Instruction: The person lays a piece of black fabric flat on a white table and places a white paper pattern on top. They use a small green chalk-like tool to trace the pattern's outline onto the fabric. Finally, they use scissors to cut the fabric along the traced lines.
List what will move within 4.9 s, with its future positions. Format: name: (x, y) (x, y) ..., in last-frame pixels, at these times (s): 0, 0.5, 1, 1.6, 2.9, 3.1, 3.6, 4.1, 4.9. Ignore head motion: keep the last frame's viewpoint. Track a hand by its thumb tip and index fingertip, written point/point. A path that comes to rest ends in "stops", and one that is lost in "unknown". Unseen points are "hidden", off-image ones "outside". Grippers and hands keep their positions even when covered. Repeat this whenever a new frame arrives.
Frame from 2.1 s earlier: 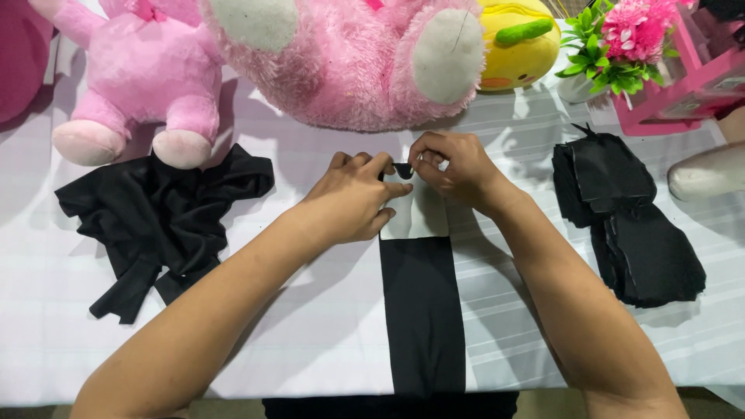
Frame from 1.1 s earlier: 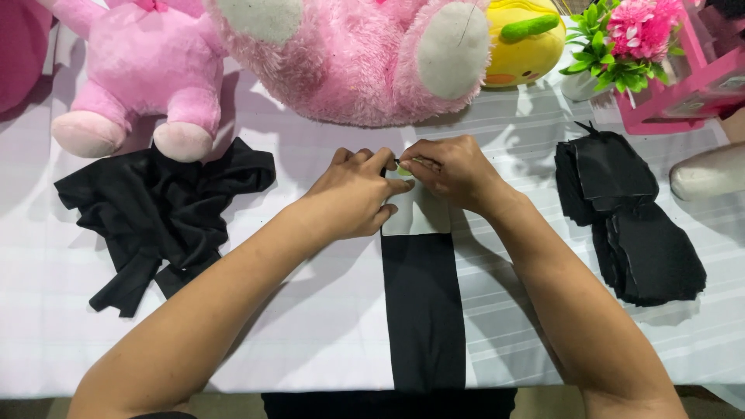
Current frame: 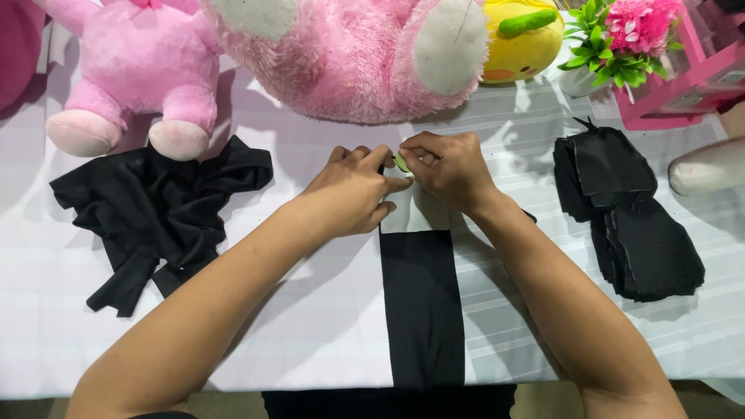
green round tailor's chalk: (403, 163) (405, 165) (409, 162) (441, 175) (428, 149) (426, 150) (423, 152) (445, 134) (448, 168)
left hand: (388, 206)/(401, 189) (389, 207)/(400, 189) (388, 207)/(402, 189) (392, 203)/(404, 186) (394, 188)/(410, 187) (395, 190)/(411, 187) (394, 192)/(407, 189) stops
right hand: (407, 149)/(404, 152) (408, 152)/(406, 153) (413, 150)/(410, 147) (438, 164)/(429, 161) (431, 150)/(425, 140) (427, 149)/(419, 142) (419, 150)/(414, 143) (448, 130)/(446, 125) (430, 191)/(431, 175)

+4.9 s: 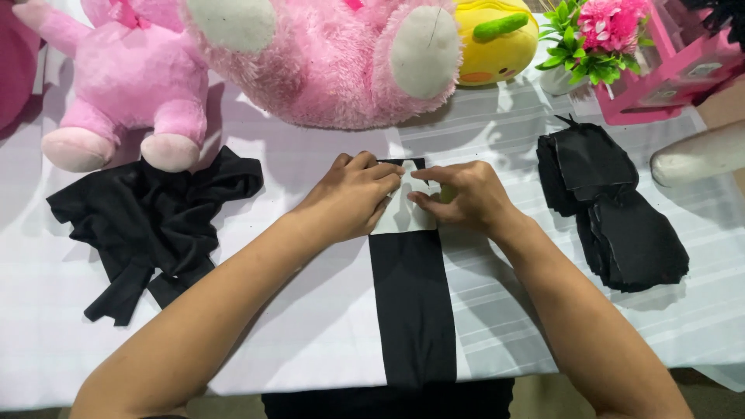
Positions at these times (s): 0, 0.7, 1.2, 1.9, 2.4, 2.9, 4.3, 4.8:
green round tailor's chalk: (433, 168) (437, 196) (440, 198) (424, 181) (396, 166) (388, 153) (380, 153) (382, 154)
left hand: (383, 198)/(395, 189) (347, 193)/(349, 184) (374, 209)/(374, 186) (376, 213)/(376, 184) stops
right hand: (416, 191)/(416, 175) (412, 197)/(413, 182) (412, 201)/(411, 182) (423, 180)/(416, 151) (398, 167)/(400, 162) (392, 156)/(388, 149) (377, 155)/(375, 154) (380, 156)/(376, 153)

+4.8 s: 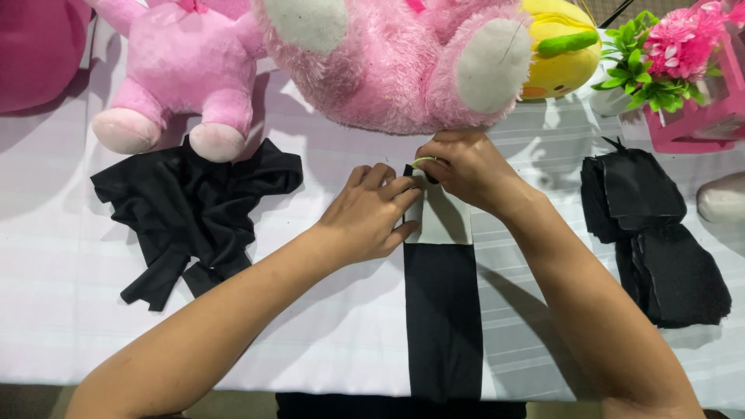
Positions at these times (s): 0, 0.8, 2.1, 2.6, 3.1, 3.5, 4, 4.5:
green round tailor's chalk: (425, 162) (414, 163) hidden (479, 208) hidden hidden hidden hidden
left hand: (416, 225)/(417, 194) (418, 225)/(416, 195) (412, 225)/(415, 193) (412, 229)/(418, 195) (411, 227)/(418, 187) (409, 227)/(419, 179) (408, 234)/(417, 183) (409, 232)/(415, 199)
right hand: (422, 164)/(420, 161) (415, 159)/(416, 162) (475, 211)/(457, 192) (475, 206)/(457, 192) (476, 206)/(458, 190) (476, 207)/(457, 190) (474, 207)/(456, 189) (464, 206)/(434, 184)

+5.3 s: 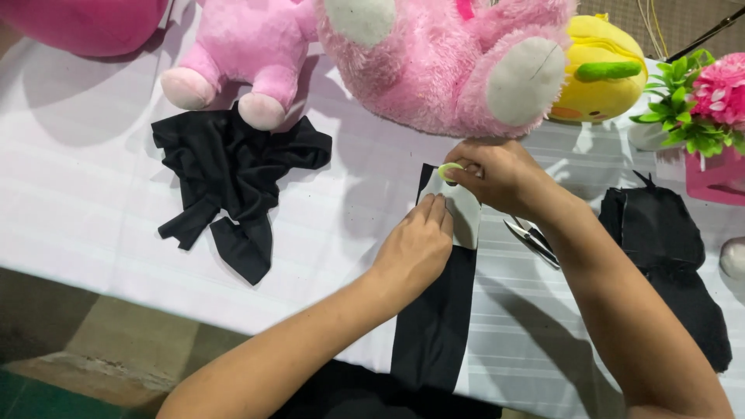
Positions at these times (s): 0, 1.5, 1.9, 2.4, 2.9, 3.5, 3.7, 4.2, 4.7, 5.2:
green round tailor's chalk: (449, 172) hidden hidden hidden hidden hidden hidden (466, 167) (497, 188) (542, 226)
white paper pattern: (452, 212) (452, 212) (452, 212) (452, 212) (452, 212) (452, 212) (452, 212) (452, 212) (442, 214) (360, 202)
left hand: (442, 224)/(444, 210) (436, 228)/(439, 215) (435, 227)/(437, 220) (436, 229)/(439, 213) (434, 227)/(438, 211) (433, 230)/(433, 228) (435, 233)/(432, 231) (435, 228)/(442, 209) (437, 250)/(450, 219) (354, 244)/(362, 202)
right hand: (455, 174)/(450, 164) (429, 186)/(434, 185) (424, 188)/(433, 188) (432, 167)/(438, 169) (437, 172)/(436, 174) (428, 183)/(429, 183) (425, 186)/(426, 188) (479, 163)/(472, 158) (510, 183)/(502, 176) (550, 217)/(546, 214)

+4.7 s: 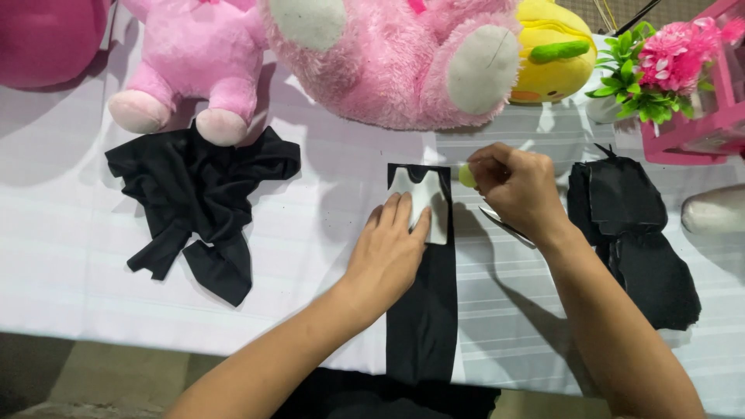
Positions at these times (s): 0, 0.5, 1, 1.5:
green round tailor's chalk: (468, 176) (515, 207) (536, 158) (536, 158)
white paper pattern: (418, 208) (335, 207) (319, 196) (319, 196)
left hand: (418, 244)/(426, 212) (334, 250)/(337, 207) (407, 300)/(420, 273) (417, 331)/(426, 302)
right hand: (479, 169)/(471, 163) (521, 198)/(518, 196) (532, 207)/(533, 179) (511, 233)/(513, 225)

